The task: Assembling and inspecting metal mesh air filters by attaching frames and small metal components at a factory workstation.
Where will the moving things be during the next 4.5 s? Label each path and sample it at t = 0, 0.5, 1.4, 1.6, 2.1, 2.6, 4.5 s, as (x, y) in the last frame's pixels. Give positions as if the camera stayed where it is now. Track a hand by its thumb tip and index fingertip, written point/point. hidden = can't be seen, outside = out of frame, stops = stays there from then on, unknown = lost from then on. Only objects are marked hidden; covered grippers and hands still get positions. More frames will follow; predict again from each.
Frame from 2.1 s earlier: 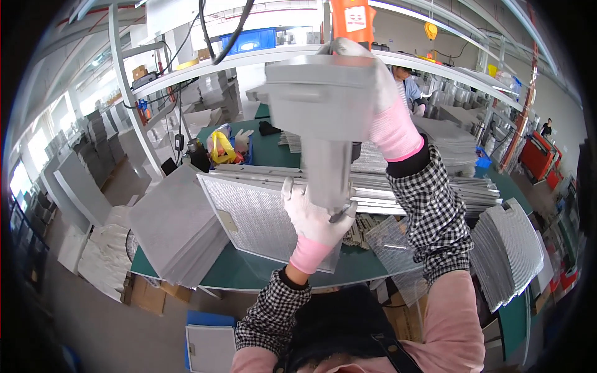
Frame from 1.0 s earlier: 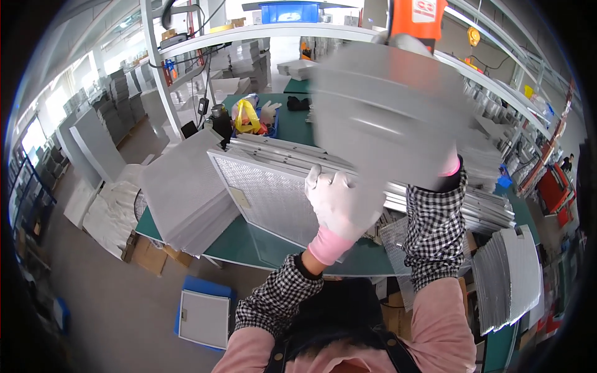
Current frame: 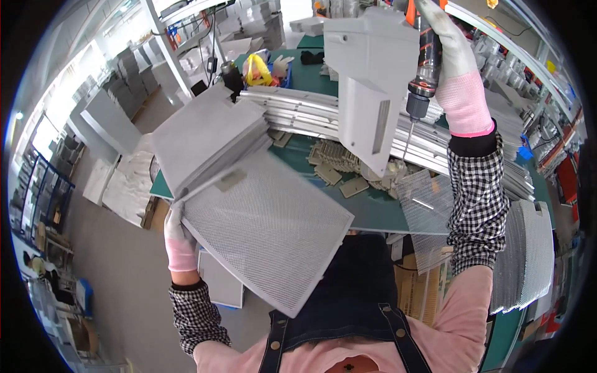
orange electric screwdriver with gray screw feeder: (392, 75) (422, 88) (352, 117) (342, 130) (361, 116) (359, 122) (367, 138)
framed metal mesh filter with latch: (269, 228) (332, 233) (347, 235) (346, 237) (343, 236) (340, 239) (328, 267)
left hand: (176, 203)/(189, 193) (282, 214)/(284, 205) (351, 213)/(351, 192) (346, 217)/(346, 199) (334, 219)/(339, 204) (329, 226)/(327, 209) (272, 267)/(277, 249)
right hand: outside/(406, 13) (461, 41)/(444, 24) (381, 57)/(363, 69) (358, 80)/(341, 84) (396, 55)/(368, 61) (403, 52)/(373, 60) (425, 44)/(399, 44)

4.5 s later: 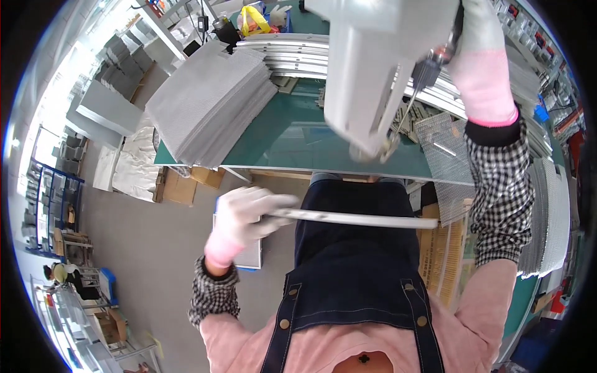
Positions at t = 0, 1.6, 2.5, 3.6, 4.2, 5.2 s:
orange electric screwdriver with gray screw feeder: (392, 56) outside stops
framed metal mesh filter with latch: (350, 219) (356, 144) (359, 172) (335, 207) (295, 214) (316, 193)
coarse see-through mesh sheet: (446, 166) (446, 166) (446, 166) (446, 166) (446, 166) (550, 126)
left hand: (287, 222)/(291, 200) (250, 124)/(260, 124) (269, 131)/(278, 136) (260, 137)/(276, 128) (255, 148)/(262, 151) (254, 153)/(263, 147)
right hand: outside (445, 187)/(440, 170) (465, 189)/(452, 181) (405, 201)/(398, 188) (449, 178)/(462, 163) (546, 191)/(547, 170)

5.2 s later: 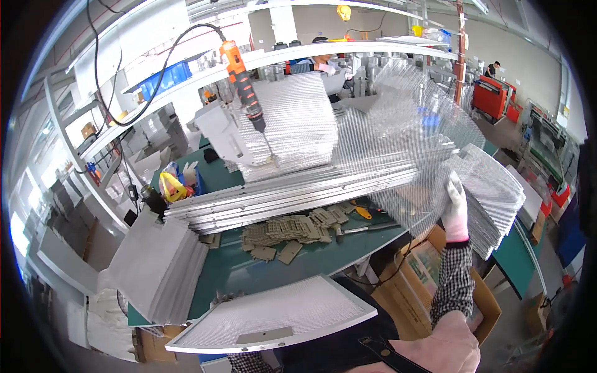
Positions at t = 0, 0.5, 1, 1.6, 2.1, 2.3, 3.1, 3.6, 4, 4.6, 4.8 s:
framed metal mesh filter with latch: (275, 317) (310, 320) (317, 325) (320, 268) (323, 322) (322, 321) (321, 326) stops
coarse see-through mesh sheet: (410, 149) (334, 113) (316, 123) stops
left hand: (210, 304)/(215, 297) (240, 285)/(242, 279) (240, 286)/(248, 283) (246, 272)/(255, 267) (248, 284)/(252, 273) (248, 281)/(257, 269) (248, 285)/(256, 271) (252, 280)/(259, 270) (249, 282)/(258, 270) (250, 281)/(258, 270) (251, 283)/(254, 275)
right hand: (451, 185)/(444, 169) (346, 132)/(340, 147) (393, 205)/(389, 196) (381, 211)/(366, 201) (283, 271)/(274, 273) (277, 274)/(270, 276) (276, 278)/(269, 279) stops

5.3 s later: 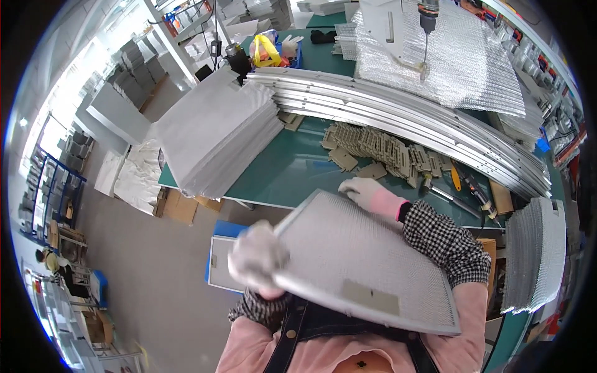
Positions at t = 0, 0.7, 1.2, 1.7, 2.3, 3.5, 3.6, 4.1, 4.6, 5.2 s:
framed metal mesh filter with latch: (359, 266) (382, 205) (359, 245) (355, 248) (398, 222) (350, 270) stops
left hand: (256, 289)/(269, 272) (266, 110)/(293, 132) (231, 170)/(264, 187) (231, 174)/(262, 192) (300, 125)/(310, 148) (218, 229)/(251, 245) (217, 230)/(251, 247) (216, 230)/(251, 246) (215, 234)/(251, 248) (219, 234)/(254, 248)
right hand: (349, 195)/(343, 190) (356, 188)/(353, 180) (348, 194)/(343, 187) (347, 194)/(340, 193) (355, 190)/(351, 189) (351, 195)/(345, 194) stops

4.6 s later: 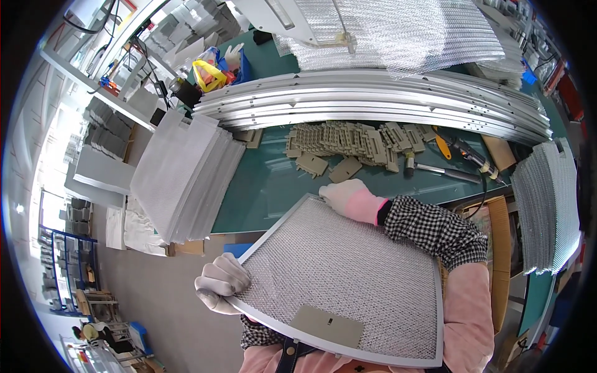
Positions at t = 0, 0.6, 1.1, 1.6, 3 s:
framed metal mesh filter with latch: (341, 282) (344, 282) (361, 201) (376, 228) (251, 292)
left hand: (192, 291)/(228, 294) (194, 292)/(229, 295) (225, 143)/(221, 117) (292, 199)/(287, 197) (256, 325)/(264, 323)
right hand: (328, 198)/(329, 197) (330, 199)/(331, 198) (395, 164)/(389, 160) (492, 162)/(490, 153) (464, 142)/(465, 133)

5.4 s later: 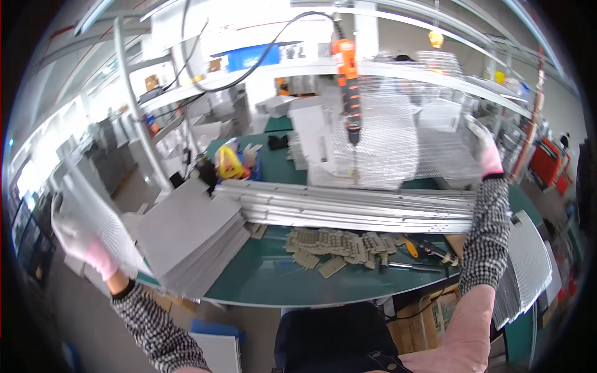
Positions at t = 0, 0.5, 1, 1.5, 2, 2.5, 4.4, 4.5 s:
coarse see-through mesh sheet: (420, 117) (454, 142) (436, 187) (340, 308) (334, 308) (328, 304) (332, 297) (332, 298)
fine notched mesh sheet: (98, 214) (73, 250) (296, 272) (335, 307) (332, 306) (328, 302) (330, 298) (331, 298)
fine notched mesh sheet: (529, 256) (529, 256) (529, 256) (529, 256) (529, 256) (529, 256) (331, 297) (332, 297)
left hand: (62, 217)/(59, 199) (31, 245)/(39, 215) (201, 232)/(221, 227) (286, 264)/(290, 252) (271, 259)/(288, 255) (268, 267)/(273, 256) (271, 256)/(284, 249) (271, 254)/(285, 248)
right hand: (467, 124)/(459, 116) (484, 192)/(486, 177) (482, 237)/(482, 220) (389, 303)/(385, 297) (386, 304)/(381, 298) (410, 291)/(410, 284) (385, 287)/(382, 280) (386, 287)/(383, 281)

